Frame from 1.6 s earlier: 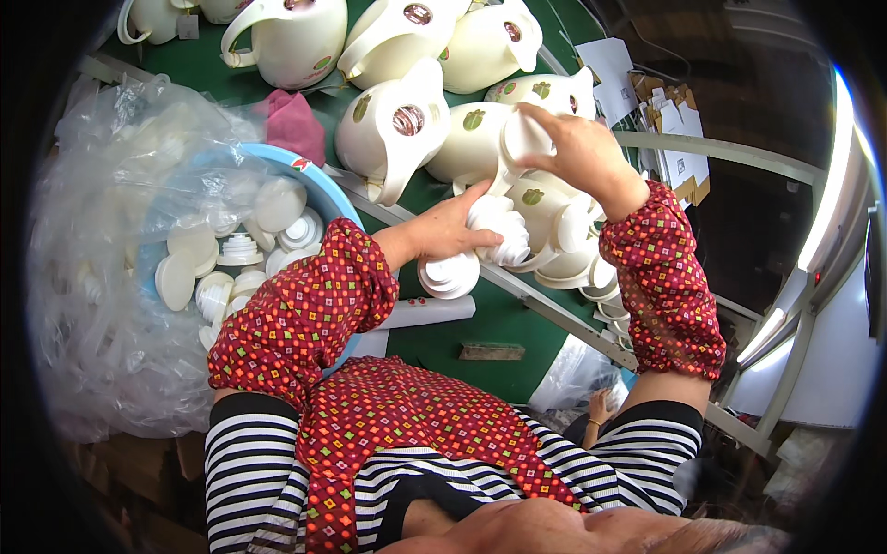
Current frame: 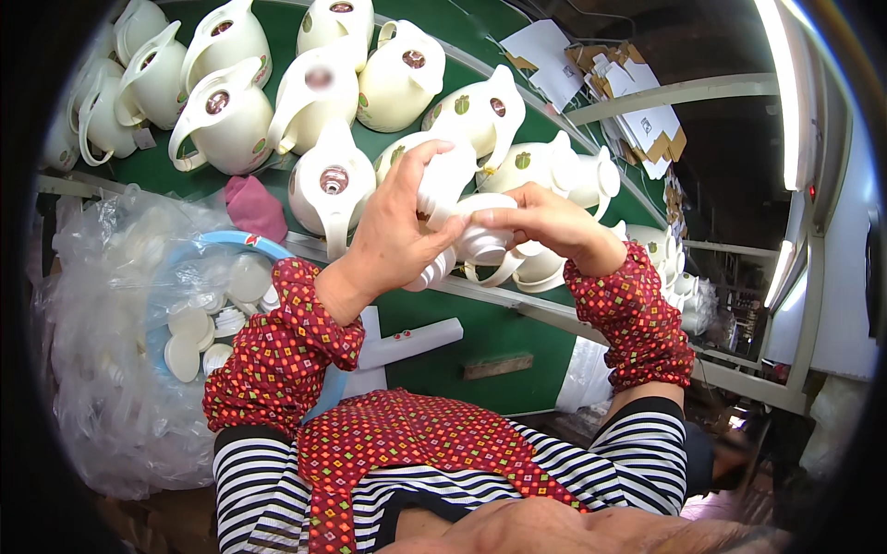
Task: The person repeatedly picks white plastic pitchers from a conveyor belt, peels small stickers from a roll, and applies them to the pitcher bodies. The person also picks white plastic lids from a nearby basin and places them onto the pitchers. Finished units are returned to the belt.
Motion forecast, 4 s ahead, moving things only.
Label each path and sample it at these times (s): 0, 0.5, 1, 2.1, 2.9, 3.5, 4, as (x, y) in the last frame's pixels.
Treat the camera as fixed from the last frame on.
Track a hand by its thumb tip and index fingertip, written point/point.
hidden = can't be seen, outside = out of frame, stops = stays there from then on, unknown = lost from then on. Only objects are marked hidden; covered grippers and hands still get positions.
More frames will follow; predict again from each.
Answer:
white plastic screw lid: (485, 229) (516, 107) (513, 103) (510, 105) (511, 99) (518, 106) (518, 104)
white plastic screw lid: (445, 177) (387, 141) (344, 149) (350, 154) (355, 156) (360, 157) (364, 158)
white plastic screw lid: (430, 270) (407, 223) (370, 223) (372, 227) (376, 230) stops
left hand: (465, 224)/(452, 154) (412, 164)/(381, 108) (365, 163)/(338, 124) (368, 169)/(343, 128) (373, 173)/(348, 129) unknown
right hand: (477, 218)/(470, 227) (510, 117)/(511, 94) (524, 127)/(498, 82) (510, 131)/(500, 84) (498, 123)/(513, 85) (528, 128)/(510, 85) (509, 124)/(520, 81)

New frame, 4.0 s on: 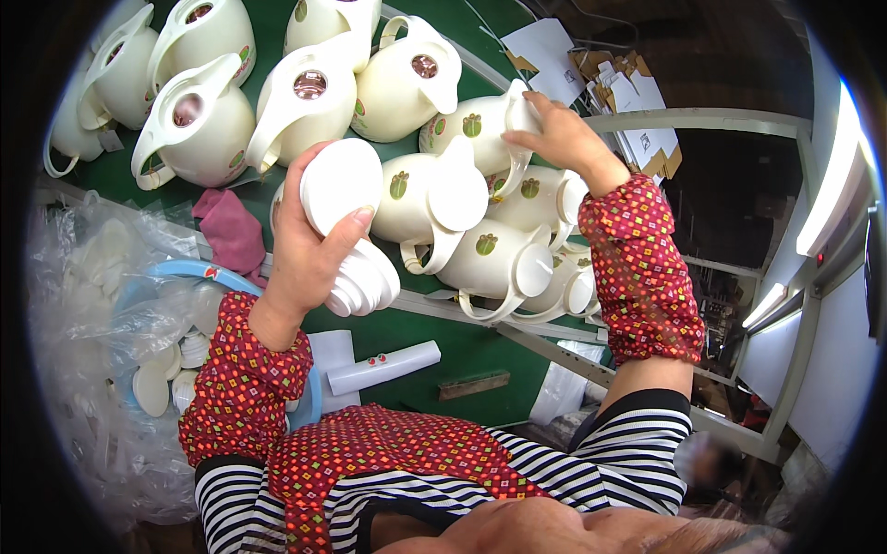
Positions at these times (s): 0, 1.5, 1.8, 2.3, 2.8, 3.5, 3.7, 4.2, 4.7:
white plastic screw lid: (523, 119) (528, 124) (528, 126) (523, 121) (532, 135) stops
white plastic screw lid: (341, 187) (353, 195) (356, 194) (355, 193) (336, 211) (383, 225) (370, 225) (370, 213) (376, 213)
white plastic screw lid: (362, 280) (370, 286) (372, 286) (372, 285) (326, 318) (371, 383) (385, 365) (390, 350) (389, 349)
left hand: (362, 213)/(335, 150) (375, 224)/(349, 156) (377, 223)/(352, 157) (375, 218)/(351, 159) (325, 216)/(349, 186) (385, 324)/(332, 282) (385, 309)/(351, 283) (382, 291)/(364, 279) (384, 293)/(369, 281)
right hand: (509, 141)/(526, 91) (529, 143)/(528, 106) (524, 159)/(527, 108) (507, 132)/(542, 118) (423, 202)/(429, 98) (396, 264)/(361, 185) (397, 248)/(338, 202) (383, 249)/(352, 166) (383, 243)/(363, 165)

